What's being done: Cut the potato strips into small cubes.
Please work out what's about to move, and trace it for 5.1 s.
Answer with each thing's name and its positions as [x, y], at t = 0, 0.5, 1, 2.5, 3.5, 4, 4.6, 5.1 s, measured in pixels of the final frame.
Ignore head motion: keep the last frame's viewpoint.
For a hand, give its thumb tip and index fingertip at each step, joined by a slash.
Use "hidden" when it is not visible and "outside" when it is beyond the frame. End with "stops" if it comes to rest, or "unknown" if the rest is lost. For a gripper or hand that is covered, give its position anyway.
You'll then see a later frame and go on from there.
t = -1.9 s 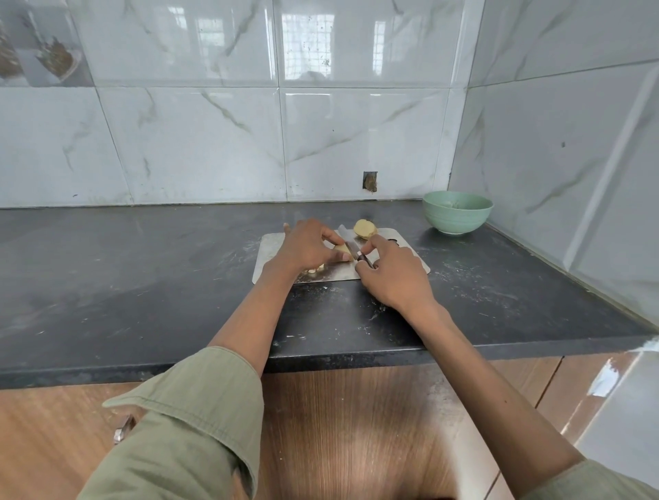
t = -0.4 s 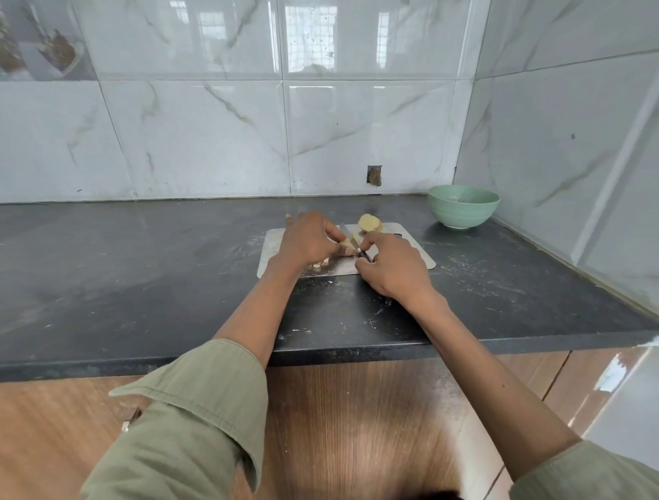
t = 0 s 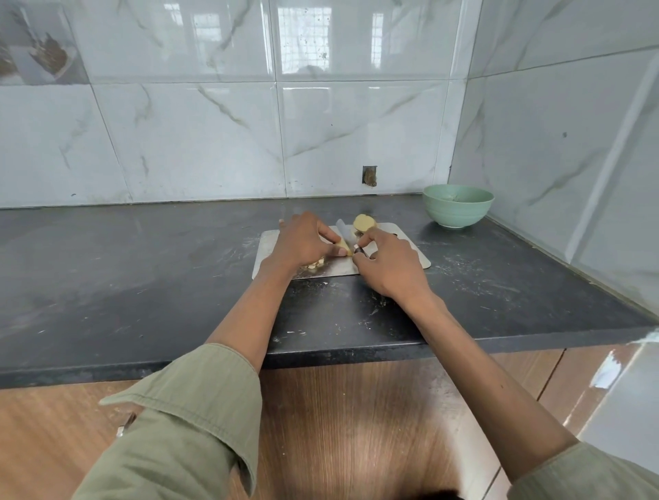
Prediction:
black-handled kitchen knife: [354, 243] [350, 247] [350, 249] [346, 250] [344, 245] [345, 239] [367, 212] [351, 213]
left hand: [352, 248]/[343, 238] [349, 248]/[342, 239] [350, 249]/[341, 240] [350, 253]/[341, 243] [338, 252]/[340, 245] [337, 245]/[337, 242] [337, 251]/[357, 243] [339, 249]/[359, 239]
right hand: [355, 252]/[359, 248] [353, 256]/[355, 251] [353, 258]/[354, 251] [350, 260]/[351, 251] [351, 259]/[351, 251] [349, 249]/[351, 243] [381, 225]/[377, 239] [366, 224]/[366, 231]

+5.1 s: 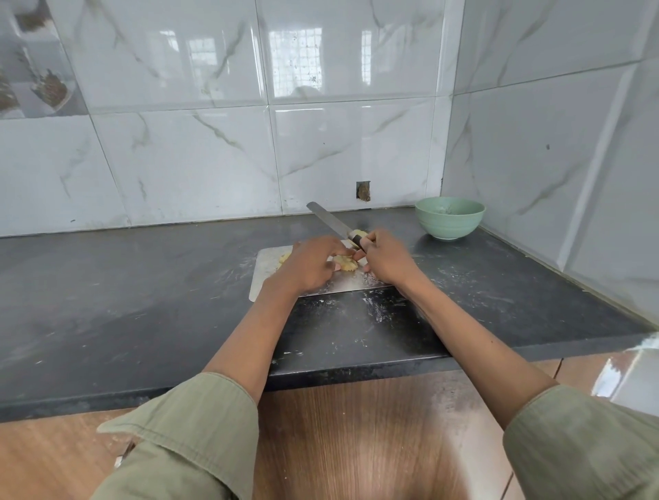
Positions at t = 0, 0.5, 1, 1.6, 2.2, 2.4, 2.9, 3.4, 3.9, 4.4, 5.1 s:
black-handled kitchen knife: [345, 230] [357, 226] [358, 227] [347, 227] [360, 241] [362, 257] [362, 261] [360, 260] stops
left hand: [335, 266]/[355, 255] [353, 262]/[353, 255] [348, 267]/[347, 252] [349, 268]/[351, 260] [355, 266]/[352, 261] [351, 264]/[351, 260] stops
right hand: [360, 240]/[361, 246] [373, 238]/[372, 246] [372, 233]/[372, 242] [361, 234]/[361, 244] [378, 250]/[382, 254] [377, 264]/[380, 261] [368, 267]/[377, 257] [365, 267]/[369, 256] [366, 273]/[369, 262] [366, 270]/[370, 262] [361, 271]/[364, 264]

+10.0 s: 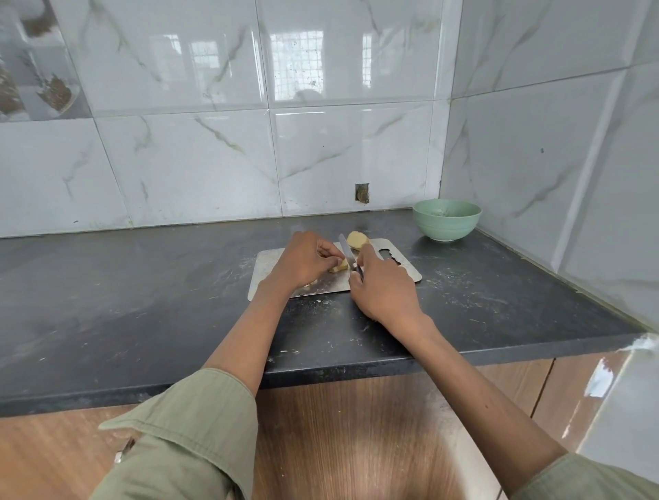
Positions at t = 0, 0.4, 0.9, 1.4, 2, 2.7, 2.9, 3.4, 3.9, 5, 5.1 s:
black-handled kitchen knife: [351, 259] [351, 258] [347, 261] [348, 264] [346, 261] [343, 265] [344, 267] [348, 265] [343, 261] [343, 270] [343, 270]

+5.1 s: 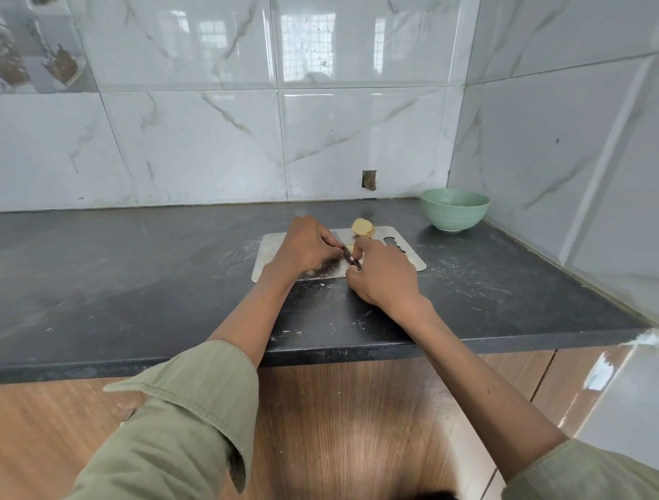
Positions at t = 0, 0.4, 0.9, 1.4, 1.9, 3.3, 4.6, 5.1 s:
left hand: [340, 254]/[342, 251] [340, 252]/[341, 248] [333, 251]/[336, 246] [334, 254]/[339, 250] [335, 251]/[336, 246] [334, 252]/[338, 246] [332, 255]/[332, 248] [325, 252]/[332, 245]

